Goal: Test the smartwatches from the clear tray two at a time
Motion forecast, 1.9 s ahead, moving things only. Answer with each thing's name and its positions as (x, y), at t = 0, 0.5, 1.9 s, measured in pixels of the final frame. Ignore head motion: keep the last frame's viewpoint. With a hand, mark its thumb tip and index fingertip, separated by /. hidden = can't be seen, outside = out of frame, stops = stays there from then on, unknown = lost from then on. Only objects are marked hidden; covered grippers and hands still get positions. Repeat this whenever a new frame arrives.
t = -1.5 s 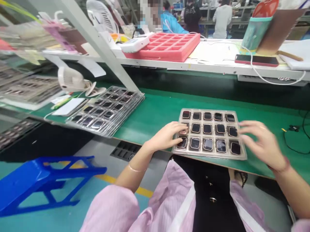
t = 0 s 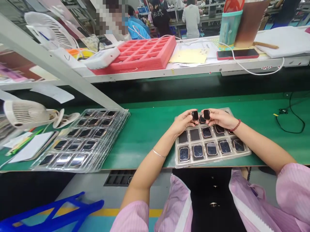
left hand: (194, 116)/(197, 111) (194, 117)/(196, 112) (198, 121)/(196, 118)
right hand: (207, 116)/(202, 113) (205, 119)/(199, 112) (203, 122)/(199, 120)

